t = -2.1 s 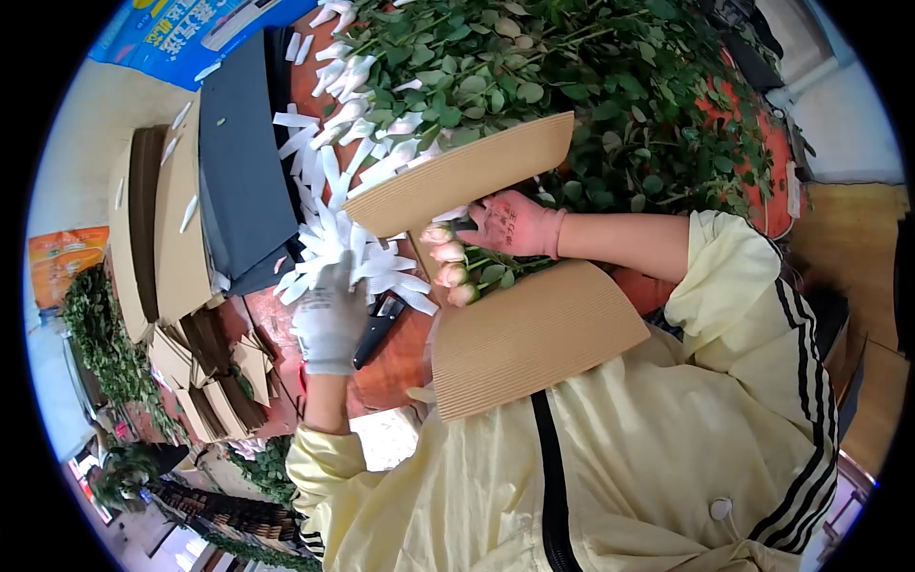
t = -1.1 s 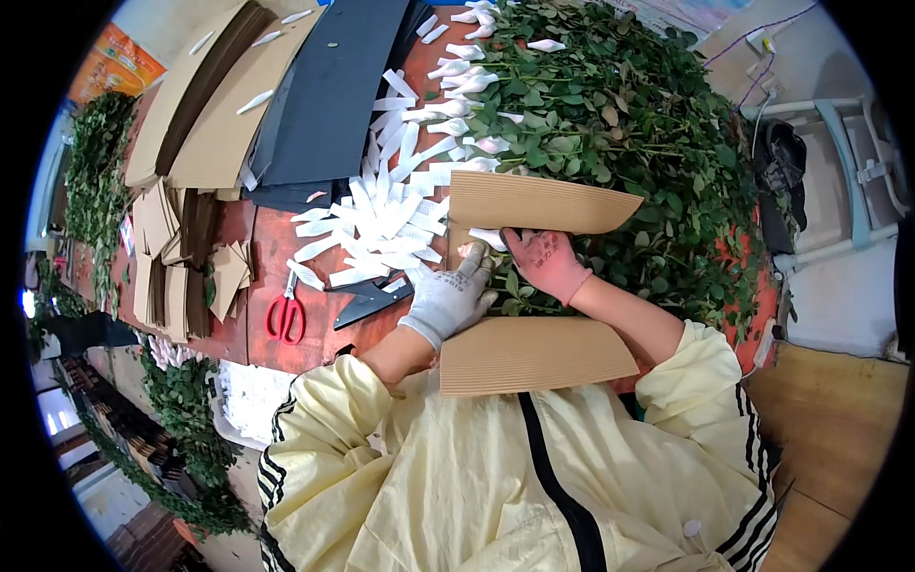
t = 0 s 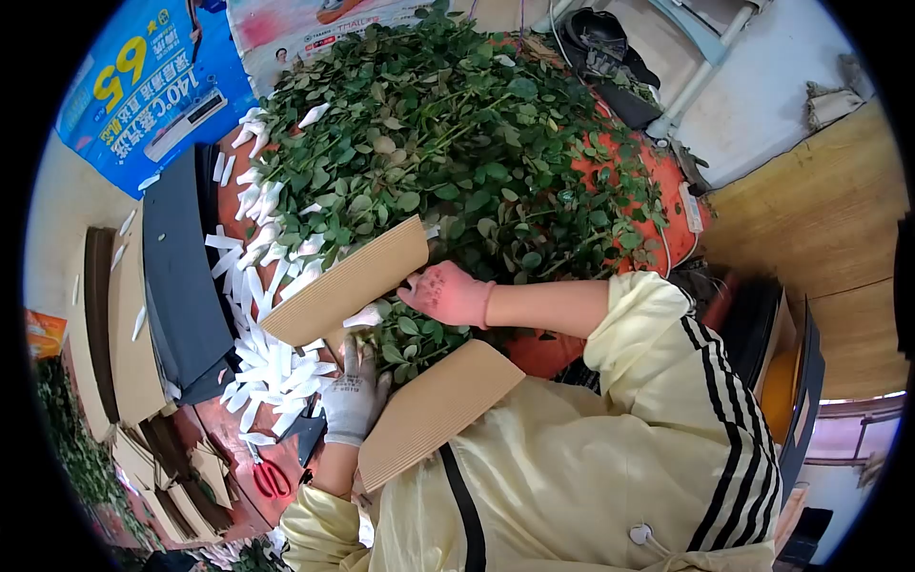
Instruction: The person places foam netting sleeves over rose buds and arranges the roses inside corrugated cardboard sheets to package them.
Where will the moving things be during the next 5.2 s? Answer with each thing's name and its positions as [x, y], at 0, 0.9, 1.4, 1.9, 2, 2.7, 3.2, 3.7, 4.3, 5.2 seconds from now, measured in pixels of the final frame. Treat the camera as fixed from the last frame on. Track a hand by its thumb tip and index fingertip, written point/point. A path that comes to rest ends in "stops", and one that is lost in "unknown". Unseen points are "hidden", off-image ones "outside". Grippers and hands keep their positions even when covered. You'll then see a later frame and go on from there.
single pink rose with leafy stem: [406, 305] [722, 45] [366, 332] [361, 325] [360, 325] [365, 323] [359, 325] [369, 322] stops
bunch of pink roses: [400, 347] [398, 337] [395, 357] [399, 356] [398, 357] [391, 364] [391, 364] [374, 350] [382, 354] [383, 357]
white foam net sleeve: [363, 316] outside [332, 346] [340, 336] [339, 338] [343, 333] [253, 350] hidden hidden hidden
left hand: [386, 379]/[366, 346] [386, 375]/[368, 338] [384, 381]/[365, 349] [389, 387]/[369, 352] [387, 387]/[367, 353] [330, 344]/[323, 337] [280, 376]/[265, 361] [366, 387]/[368, 379] [382, 417]/[389, 409] [374, 420]/[390, 407]
right hand: [427, 297]/[411, 286] [740, 52]/[737, 16] [386, 333]/[371, 321] [370, 325]/[361, 314] [363, 325]/[353, 316] [374, 327]/[359, 317] [380, 329]/[361, 323] [402, 376]/[395, 365] [416, 389]/[406, 374] [406, 367]/[402, 364]

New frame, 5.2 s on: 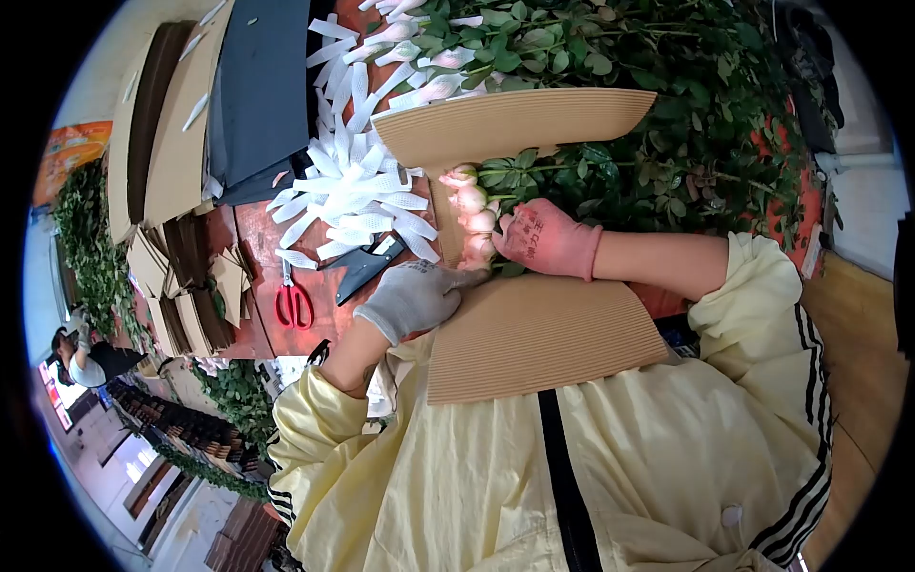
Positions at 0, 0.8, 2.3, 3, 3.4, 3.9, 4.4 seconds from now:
left hand: [454, 291]/[476, 281] [466, 268]/[471, 259] [458, 253]/[462, 217] [455, 240]/[468, 213] [466, 257]/[465, 234] [466, 253]/[467, 239] [463, 243]/[467, 220]
right hand: [515, 243]/[511, 236] [508, 244]/[502, 233] [504, 206]/[498, 188] [491, 182]/[474, 157] [505, 203]/[497, 181] stops

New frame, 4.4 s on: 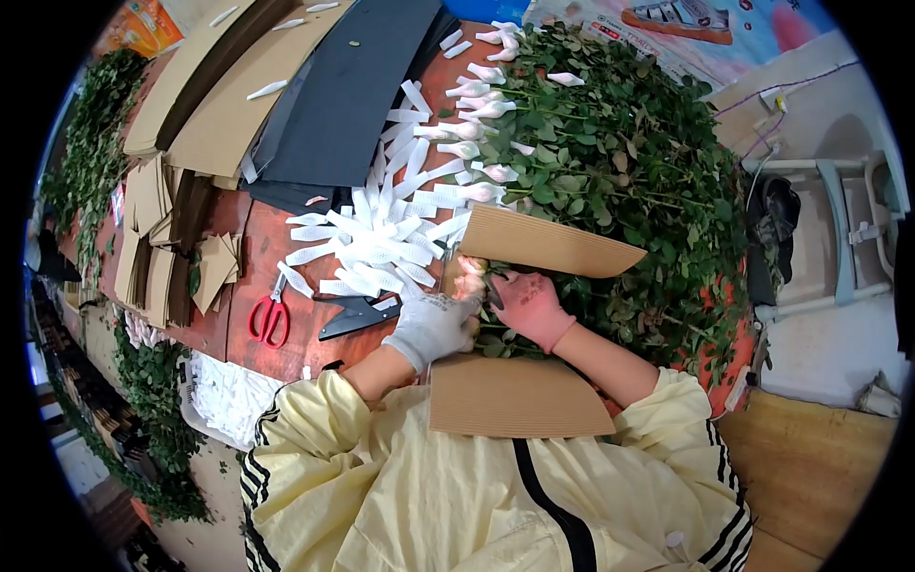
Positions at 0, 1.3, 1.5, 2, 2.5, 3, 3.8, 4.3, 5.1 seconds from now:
left hand: [465, 323]/[471, 306] [453, 298]/[467, 291] [453, 295]/[470, 291] [450, 307]/[462, 300] [471, 332]/[465, 327] [471, 324]/[464, 318] [469, 327]/[463, 319] [467, 324]/[463, 316] [453, 352]/[457, 351]
right hand: [498, 300]/[500, 285] [508, 301]/[508, 295] [506, 338]/[507, 324] [499, 336]/[497, 324] [490, 324]/[491, 326] [489, 347]/[497, 335] [497, 349]/[493, 341] [495, 349]/[495, 339] [480, 346]/[494, 331]

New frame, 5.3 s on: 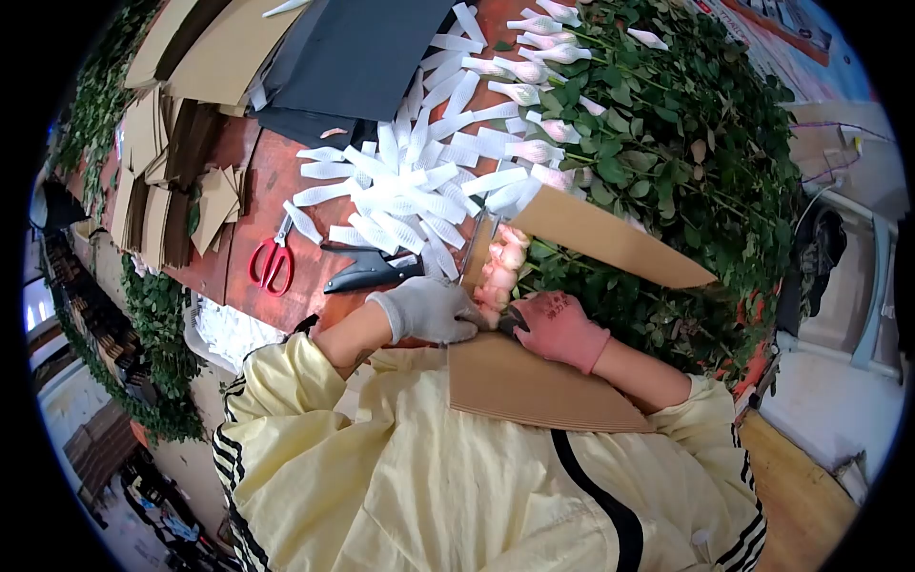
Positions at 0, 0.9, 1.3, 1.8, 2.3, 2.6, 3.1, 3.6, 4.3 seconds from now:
bunch of pink roses: [515, 275] [517, 282] [518, 286] [530, 299] stops
curled corrugated cardboard wrapper: [532, 360] [532, 360] [532, 360] [532, 360] [532, 360] [534, 390] [538, 373] [533, 361] [525, 349]
large corrugated cardboard sheet: [164, 36] [164, 36] [164, 36] [164, 36] [164, 36] [164, 36] [168, 5] [174, 0] hidden
left hand: [471, 332]/[472, 327] [484, 302]/[505, 283] [488, 287]/[487, 275] [231, 82]/[234, 61] [242, 102]/[239, 72] [163, 107]/[155, 91] [163, 59]/[154, 56] [162, 49]/[164, 36] unknown
right hand: [514, 333]/[523, 315] [534, 289]/[536, 264] [534, 272]/[540, 246] [571, 337]/[571, 313] [591, 345]/[582, 315] [583, 485]/[579, 421] [548, 439]/[582, 392] [537, 417]/[574, 375] [546, 406]/[570, 368]

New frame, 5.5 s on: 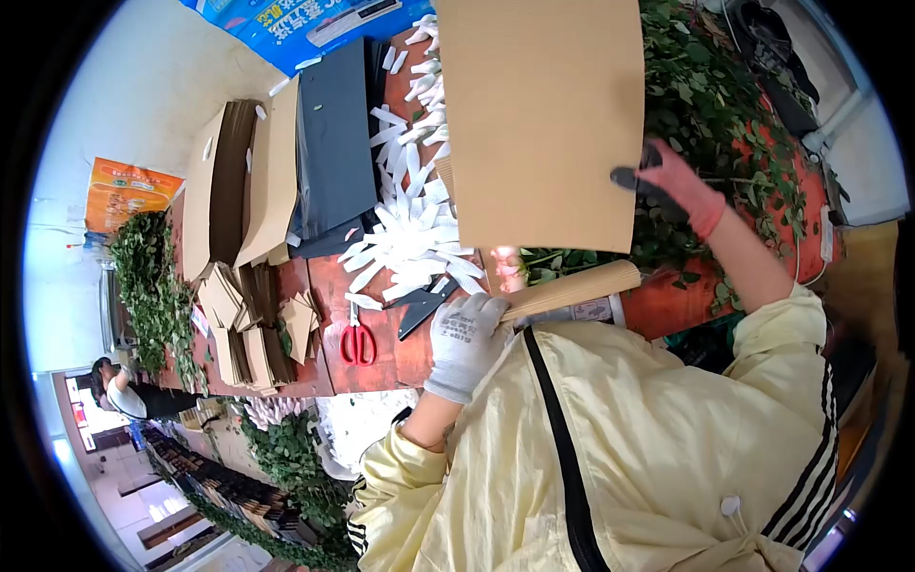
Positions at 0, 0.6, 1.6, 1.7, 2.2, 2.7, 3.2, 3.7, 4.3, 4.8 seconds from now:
large corrugated cardboard sheet: [543, 122] [519, 160] [559, 184] [563, 185] [569, 170] [551, 162] [532, 165] [519, 159] [543, 156] [512, 177]
small cardboard piece: hidden hidden [298, 316] [295, 316] [513, 251] [508, 245] [531, 241] [521, 250] stops
left hand: [506, 324]/[503, 301] [482, 253]/[487, 269] [311, 342]/[289, 322] [301, 346]/[286, 326] [489, 266]/[494, 255] [481, 245]/[471, 249] [489, 247]/[481, 258] [486, 248]/[483, 259] [514, 278]/[505, 256] [513, 286]/[517, 246]
right hand: [617, 176]/[608, 146] [617, 209]/[622, 197] [542, 281]/[507, 259] [540, 283]/[509, 260] [535, 282]/[504, 238] [519, 243]/[503, 229] [537, 226]/[522, 216] [537, 237]/[548, 243] [535, 238]/[551, 235] [495, 200]/[485, 173]

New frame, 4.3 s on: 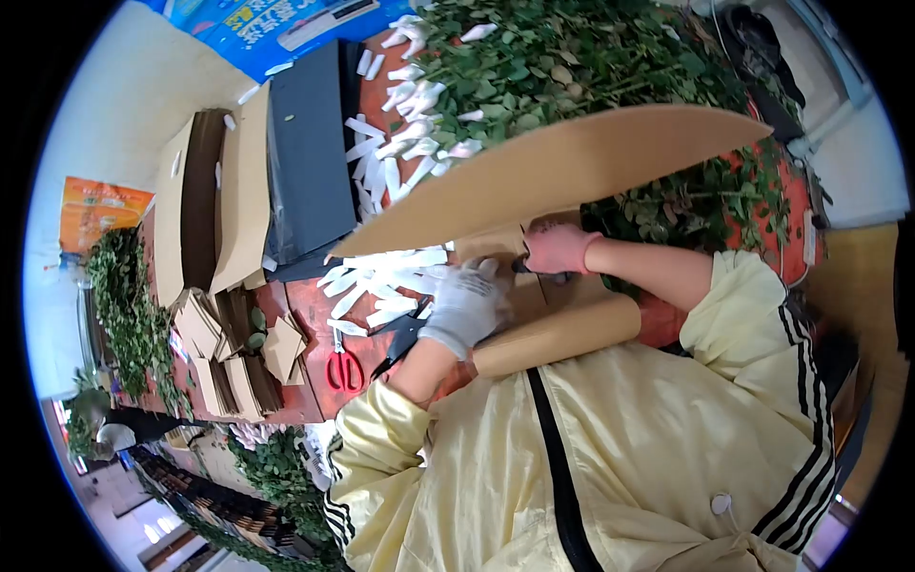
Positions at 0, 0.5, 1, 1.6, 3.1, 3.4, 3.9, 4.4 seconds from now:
large corrugated cardboard sheet: [536, 179] [505, 206] [510, 190] [507, 175] [512, 205] [515, 194] [534, 188] [534, 188]
small cardboard piece: [518, 286] [516, 282] [511, 311] [520, 282] [507, 273] stops
bunch of roses in foam sleeves: hidden hidden hidden [520, 56] [503, 114] [517, 66] [558, 15] [561, 20]
left hand: [506, 307]/[496, 283] [504, 313]/[508, 271] [507, 291]/[510, 258] [522, 278]/[513, 258] [491, 206]/[490, 206] [482, 197]/[487, 188] [535, 66]/[510, 31] [535, 27]/[536, 21]
right hand: [525, 262]/[540, 256] [487, 231]/[475, 199] [550, 325]/[540, 286] [491, 212]/[490, 181] [520, 117]/[504, 103] [549, 60]/[532, 33] [587, 27]/outside [605, 35]/outside

